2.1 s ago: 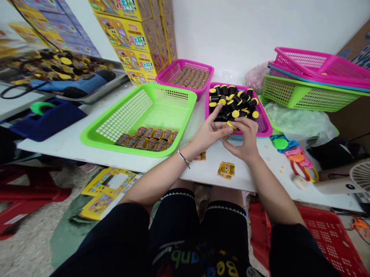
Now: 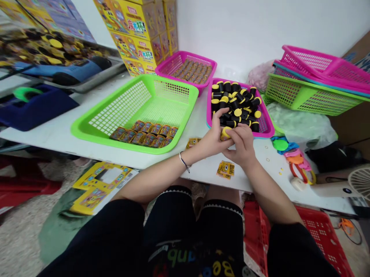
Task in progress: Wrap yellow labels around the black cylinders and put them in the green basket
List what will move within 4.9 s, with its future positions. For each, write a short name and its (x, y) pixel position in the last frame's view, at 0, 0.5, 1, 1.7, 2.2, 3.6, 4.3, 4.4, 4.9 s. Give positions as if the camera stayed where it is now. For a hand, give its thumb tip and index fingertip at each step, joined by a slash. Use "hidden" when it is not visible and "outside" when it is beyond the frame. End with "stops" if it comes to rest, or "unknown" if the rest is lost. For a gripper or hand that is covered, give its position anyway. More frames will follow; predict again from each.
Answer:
black cylinder with yellow cap: (225, 134) (226, 141) (221, 147) (119, 106) hidden (130, 123) stops
yellow printed label sleeve: (224, 137) (223, 143) (220, 148) (118, 109) hidden (130, 123) stops
black cylinder with yellow cap: hidden hidden hidden hidden (244, 115) (256, 116) (253, 125) (253, 125) (251, 127)
yellow printed label sleeve: hidden hidden hidden hidden hidden (237, 145) (240, 131) stops
left hand: (236, 141)/(229, 109) (231, 153)/(243, 121) (230, 155)/(232, 139) (129, 115)/(128, 111) unknown
right hand: (221, 144)/(223, 133) (220, 152)/(222, 146) (218, 154)/(225, 146) (234, 127)/(229, 122) (237, 119)/(240, 112) (255, 122)/(262, 112) (261, 124)/(251, 116) (260, 125)/(253, 116) (252, 130)/(250, 119)

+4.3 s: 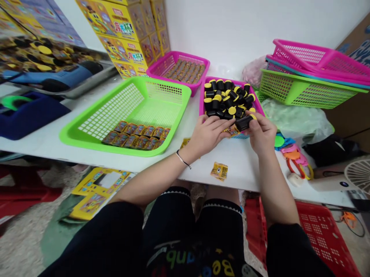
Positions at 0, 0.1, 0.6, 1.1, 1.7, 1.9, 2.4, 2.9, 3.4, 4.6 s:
black cylinder with yellow cap: (245, 122) (245, 123) (243, 125) (234, 129) (226, 124) (222, 131) (219, 136) (219, 137) (221, 134) hidden
yellow printed label sleeve: (232, 129) (232, 129) (232, 129) (225, 133) (223, 127) (220, 134) (217, 138) (218, 140) (219, 137) hidden
left hand: (231, 135)/(234, 120) (229, 134)/(233, 118) (231, 137)/(234, 119) (233, 140)/(229, 120) (232, 129)/(220, 106) (233, 138)/(222, 118) (230, 146)/(227, 128) (227, 145)/(222, 124) (230, 145)/(225, 121) (201, 127)/(193, 120)
right hand: (252, 121)/(243, 113) (251, 122)/(245, 113) (243, 127)/(242, 116) (234, 136)/(235, 120) (220, 142)/(227, 120) (221, 141)/(226, 126) (216, 147)/(220, 136) (214, 150)/(217, 140) (219, 143)/(219, 138) (242, 123)/(239, 121)

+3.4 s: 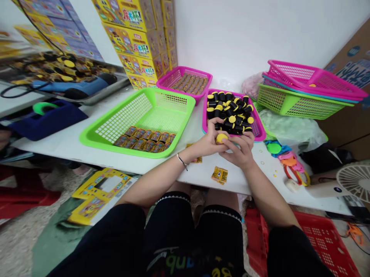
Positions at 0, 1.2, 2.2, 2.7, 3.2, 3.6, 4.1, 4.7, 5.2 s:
black cylinder with yellow cap: (221, 139) hidden (175, 131) stops
yellow printed label sleeve: (220, 142) hidden (175, 131) stops
black cylinder with yellow cap: hidden hidden (237, 120) (251, 118) (257, 118) (255, 122) (247, 131) (237, 135) (232, 134)
yellow printed label sleeve: (220, 175) (220, 175) (220, 175) (219, 177) (223, 158) (232, 131) (233, 136) (228, 138) (226, 136)
left hand: (230, 149)/(226, 128) (205, 132)/(198, 127) (208, 143)/(209, 138) (212, 191)/(218, 184) (220, 162)/(221, 161) (235, 132)/(231, 114) (230, 137)/(233, 124) (233, 144)/(228, 117) (231, 144)/(232, 124)
right hand: (219, 148)/(219, 143) (241, 130)/(238, 128) (232, 120)/(238, 116) (245, 116)/(248, 109) (253, 124)/(259, 115) (251, 125)/(256, 115) (252, 129)/(247, 123) (236, 142)/(238, 131) (230, 141)/(233, 130)

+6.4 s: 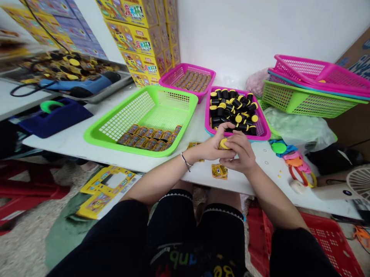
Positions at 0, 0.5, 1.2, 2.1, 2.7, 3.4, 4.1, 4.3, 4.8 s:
black cylinder with yellow cap: (224, 144) (225, 145) (226, 142) (168, 115) (171, 128) stops
yellow printed label sleeve: (222, 146) (223, 148) (224, 146) (168, 116) (171, 128) stops
black cylinder with yellow cap: hidden hidden hidden (239, 118) (256, 111) (246, 121) (248, 117) (253, 114) (254, 118)
yellow printed label sleeve: hidden hidden (220, 171) (220, 171) (220, 171) (223, 172) (238, 146) (235, 119) (234, 126)
left hand: (236, 157)/(234, 131) (235, 158)/(234, 128) (235, 152)/(230, 130) (177, 124)/(174, 122) (218, 163)/(217, 157) (218, 174)/(215, 177) (233, 149)/(239, 142) (235, 117)/(231, 116) (232, 128)/(224, 133)
right hand: (222, 154)/(226, 145) (220, 155)/(220, 150) (222, 153)/(224, 148) (234, 121)/(235, 115) (251, 116)/(257, 108) (244, 124)/(245, 116) (247, 122)/(249, 114) (250, 120)/(259, 108) (260, 121)/(255, 111)

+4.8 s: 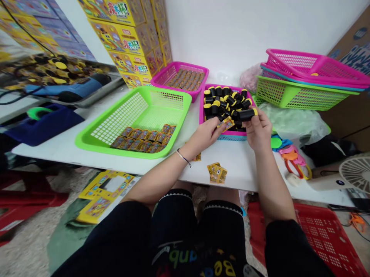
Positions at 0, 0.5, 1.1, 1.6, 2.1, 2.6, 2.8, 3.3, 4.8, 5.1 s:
black cylinder with yellow cap: (247, 115) (244, 121) (236, 125) (231, 129) (228, 125) (224, 127) (218, 131) (218, 136) hidden hidden
yellow printed label sleeve: (228, 123) (227, 131) (225, 130) (222, 131) (221, 128) (221, 131) (216, 134) (215, 138) hidden hidden
left hand: (226, 125)/(219, 131) (224, 129)/(220, 138) (219, 128)/(226, 129) (231, 137)/(232, 126) (230, 132)/(230, 123) (231, 135)/(225, 117) (231, 141)/(223, 124) (228, 145)/(224, 122) (169, 124)/(164, 123) (190, 125)/(196, 119)
right hand: (253, 117)/(248, 108) (254, 121)/(244, 113) (238, 127)/(235, 118) (233, 136)/(233, 122) (234, 126)/(234, 117) (220, 138)/(225, 125) (217, 142)/(220, 129) (216, 146)/(217, 141) (228, 123)/(229, 120) (229, 125)/(229, 123)

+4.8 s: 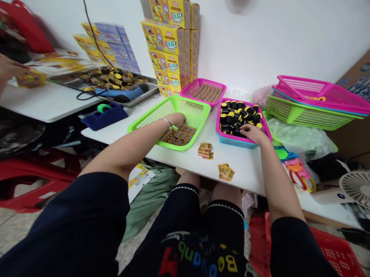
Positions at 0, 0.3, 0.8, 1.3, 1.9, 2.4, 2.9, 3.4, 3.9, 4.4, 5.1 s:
black cylinder with yellow cap: hidden hidden (250, 122) (253, 123) (251, 133) (243, 135) (245, 134) (244, 134) (240, 135) (243, 136) (243, 135)
yellow printed label sleeve: (226, 172) (226, 172) (224, 174) (232, 139) stops
left hand: (190, 126)/(186, 124) (209, 127)/(214, 124) (219, 182)/(226, 180) (237, 143)/(235, 138) (228, 131)/(226, 143) (230, 134)/(239, 133) (240, 139)/(241, 131) (242, 146)/(241, 132) (240, 141)/(235, 135) (242, 146)/(237, 136) (241, 142)/(237, 134)
right hand: (239, 131)/(240, 129) (240, 133)/(240, 131) (248, 125)/(251, 120) (251, 128)/(255, 121) (254, 137)/(251, 128) (243, 139)/(244, 131) (244, 139)/(245, 130) (244, 135)/(243, 132) (239, 136)/(242, 133) (239, 139)/(241, 134) (238, 139)/(240, 133)

